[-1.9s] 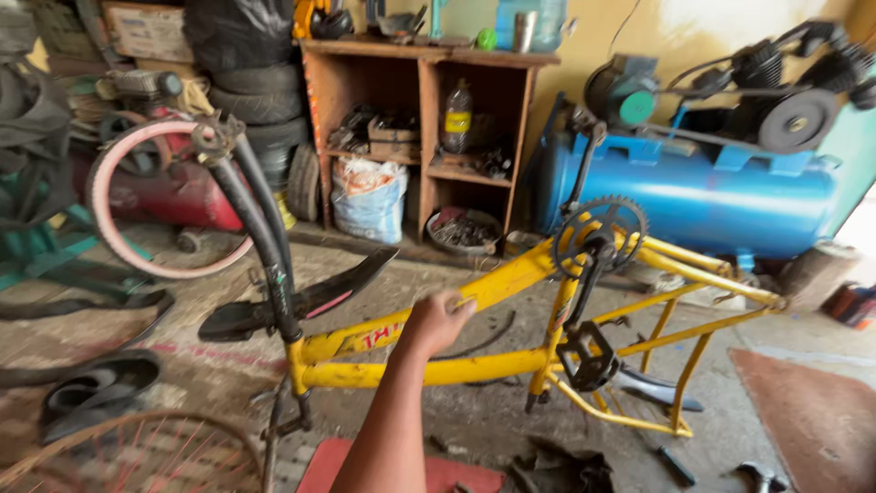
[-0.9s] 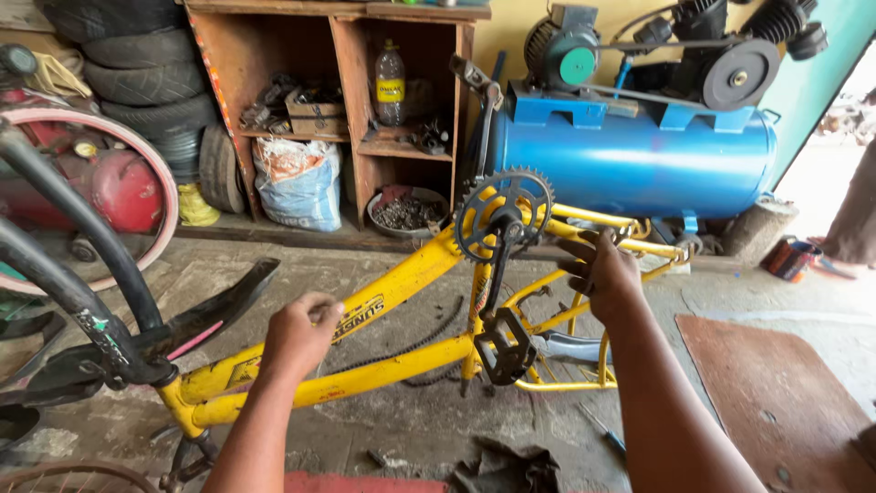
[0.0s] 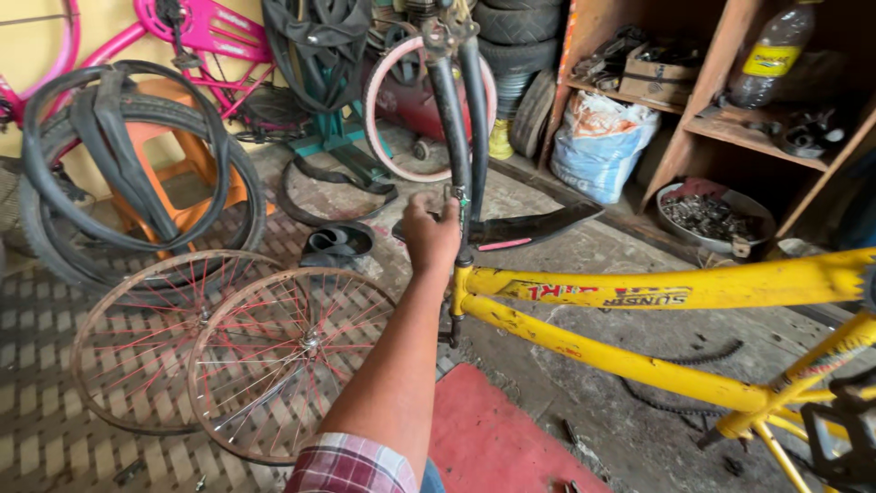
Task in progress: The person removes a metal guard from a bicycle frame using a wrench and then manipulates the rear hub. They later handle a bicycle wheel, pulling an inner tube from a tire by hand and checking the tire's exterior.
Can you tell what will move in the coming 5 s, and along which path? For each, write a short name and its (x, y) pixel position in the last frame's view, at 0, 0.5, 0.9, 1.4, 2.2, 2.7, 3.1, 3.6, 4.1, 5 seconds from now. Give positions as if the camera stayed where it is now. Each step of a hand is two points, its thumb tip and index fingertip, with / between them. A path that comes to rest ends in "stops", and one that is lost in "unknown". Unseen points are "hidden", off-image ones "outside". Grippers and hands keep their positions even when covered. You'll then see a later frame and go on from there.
yellow bicycle frame: (691, 326) (683, 322) (697, 317) (718, 296) (772, 296) (758, 360) stops
small silver wrench: hidden hidden hidden hidden hidden hidden (803, 307) (662, 360) (532, 429) (374, 440)
left hand: (450, 198)/(427, 194) (464, 184)/(437, 190) (465, 158)/(453, 165) (508, 136)/(486, 148) (547, 169)/(536, 143) (534, 194)/(532, 189) (521, 270)/(519, 264) (532, 292)/(531, 285) (412, 268)/(412, 264) (179, 363)/(182, 370)
right hand: outside/(864, 301) outside (814, 386)/(835, 359) outside outside outside (788, 341)/(779, 341) (653, 357)/(661, 350) (559, 315)/(568, 305) (318, 315)/(326, 304)

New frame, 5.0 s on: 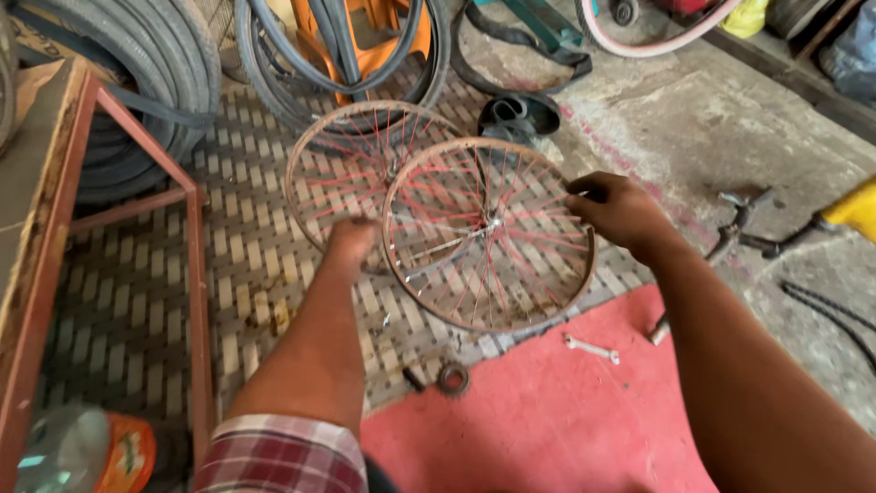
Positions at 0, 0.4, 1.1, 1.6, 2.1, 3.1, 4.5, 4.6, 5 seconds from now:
rusty wheel rim with red spokes: (489, 233) (489, 233) (500, 194) (612, 183) (628, 175) (592, 189) (605, 142) (612, 144) (652, 151)
rusty wheel rim with red spokes: (383, 181) (383, 181) (383, 181) (383, 181) (389, 194) (306, 267) hidden hidden hidden
left hand: (381, 220)/(379, 228) (400, 268)/(387, 277) (463, 175)/(444, 154) (361, 237)/(340, 243) (366, 272)/(367, 289) (293, 249)/(280, 252) (368, 2)/(357, 6) outside outside
right hand: (568, 204)/(567, 193) (642, 147)/(642, 138) (609, 137)/(614, 118) (644, 134)/(675, 85) (670, 105)/(690, 61) (625, 134)/(642, 87) (619, 44)/(618, 37) (630, 50)/(628, 41) (688, 75)/(685, 58)

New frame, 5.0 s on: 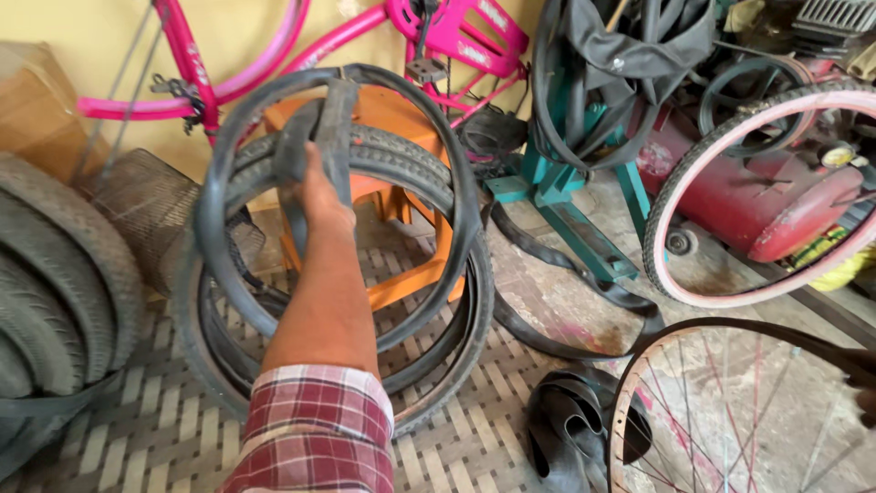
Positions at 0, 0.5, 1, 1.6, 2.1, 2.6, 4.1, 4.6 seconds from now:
rusty wheel rim with red spokes: (746, 445) (779, 472) outside outside outside hidden hidden hidden
black bicycle tire: (335, 288) (320, 292) (327, 279) (331, 284) (365, 373) hidden hidden hidden
black knobby bicycle tire: (338, 274) (325, 278) (328, 267) (333, 271) (367, 333) outside hidden hidden
black rubber inner tubes: (335, 205) (319, 217) (324, 209) (328, 225) (385, 293) outside outside hidden
left hand: (311, 141)/(317, 154) (259, 150)/(278, 150) (265, 135)/(279, 126) (244, 160)/(260, 154) (330, 154)/(289, 190) outside/(287, 396) outside unknown
right hand: (826, 386)/(810, 350) outside outside outside outside outside unknown

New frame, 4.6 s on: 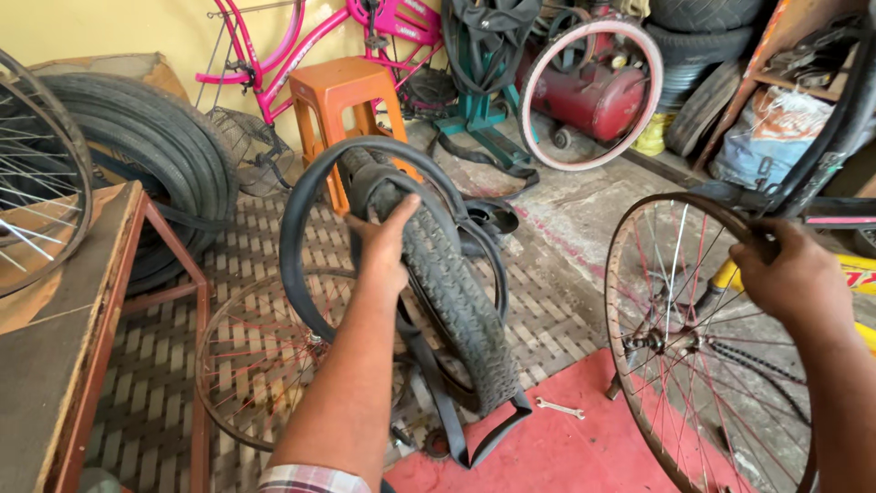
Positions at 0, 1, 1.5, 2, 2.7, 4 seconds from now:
rusty wheel rim with red spokes: (705, 349) (719, 284) (768, 312) outside stops
black bicycle tire: (418, 288) (473, 290) (485, 286) (481, 301) (462, 302) (501, 323)
black knobby bicycle tire: (441, 281) (510, 293) (529, 293) (527, 299) (501, 298) (552, 340)
black rubber inner tubes: (383, 246) (426, 239) (429, 234) (427, 240) (439, 226) (490, 295)
left hand: (414, 206)/(350, 215) (501, 214)/(454, 182) (520, 208)/(451, 183) (509, 226)/(440, 203) (476, 242)/(426, 206) (515, 225)/(516, 224)
right hand: (730, 249)/(756, 224) (848, 257)/(863, 217) outside (590, 245)/(606, 192) (529, 174)/(540, 156) (513, 180)/(543, 185)

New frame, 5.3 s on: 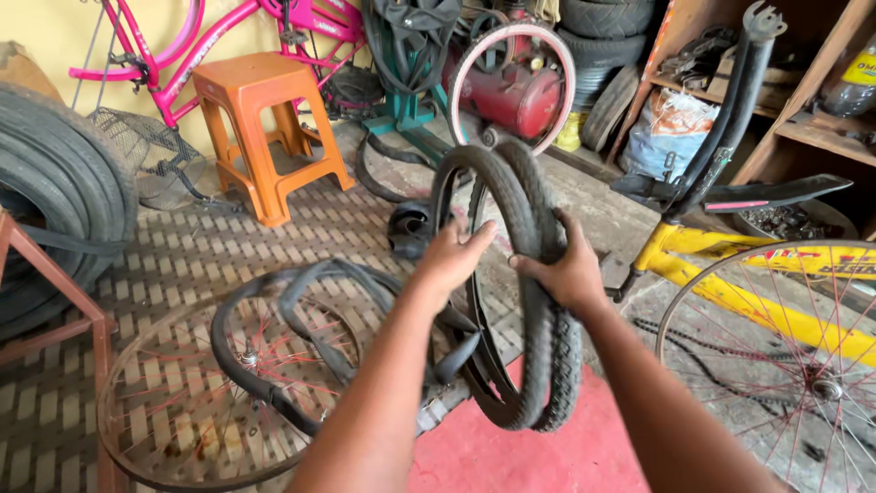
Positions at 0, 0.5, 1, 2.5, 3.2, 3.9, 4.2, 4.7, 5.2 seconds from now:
black bicycle tire: (490, 288) (458, 282) (449, 292) (292, 463) stops
black knobby bicycle tire: (531, 285) (524, 286) (529, 293) (590, 124) (578, 172) (516, 138) (505, 142) (505, 125) (515, 158)
left hand: (495, 227)/(465, 217) (480, 241)/(470, 226) (452, 252)/(443, 244) outside (557, 116)/(536, 146) (575, 230)/(586, 218) (480, 48)/(499, 94) (437, 8)/(570, 7) (518, 145)/(522, 191)
right hand: (519, 256)/(555, 215) (552, 255)/(568, 222) (580, 258)/(571, 240) (645, 192)/(611, 201) (690, 52)/(575, 57) (750, 16)/(651, 43) (607, 89)/(516, 94) (625, 123)/(588, 155) (655, 83)/(548, 88)

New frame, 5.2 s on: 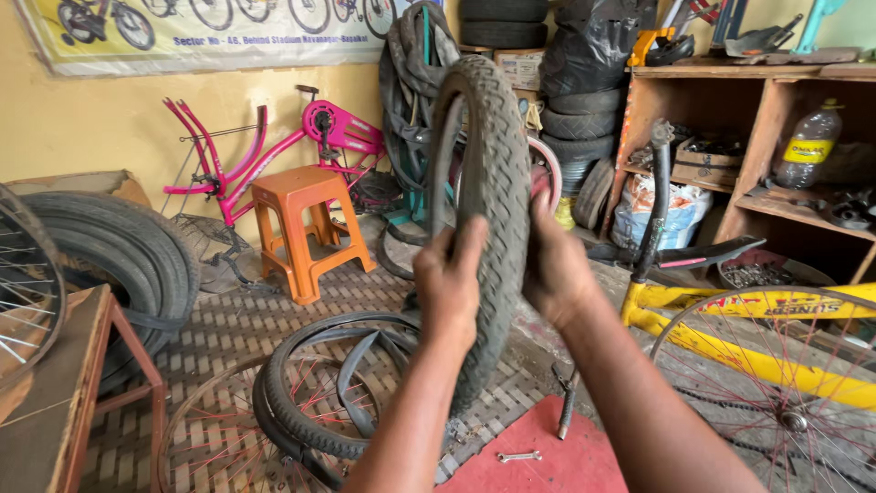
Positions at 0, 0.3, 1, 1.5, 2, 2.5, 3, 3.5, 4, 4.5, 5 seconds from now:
black knobby bicycle tire: (476, 233) (468, 231) (502, 231) (521, 285) (511, 268) (493, 272) (502, 273) (502, 284) (509, 233) (484, 221) (539, 248)
left hand: (475, 226)/(482, 251) (408, 130)/(435, 147) (533, 276)/(527, 253) (514, 234)/(517, 237) (517, 221)/(528, 215) (568, 319)/(567, 301) (494, 213)/(496, 208) (550, 324)/(562, 298) (449, 199)/(452, 205) (414, 185)/(446, 189) (440, 232)/(447, 238)
right hand: (543, 191)/(493, 194) (511, 272)/(487, 289) (587, 183)/(545, 188) (579, 175)/(532, 187) (585, 210)/(562, 221) (578, 163)/(544, 185) (548, 267)/(506, 256) (578, 222)/(566, 212) (488, 259)/(460, 229) (457, 254)/(467, 211) (466, 278)/(451, 252)

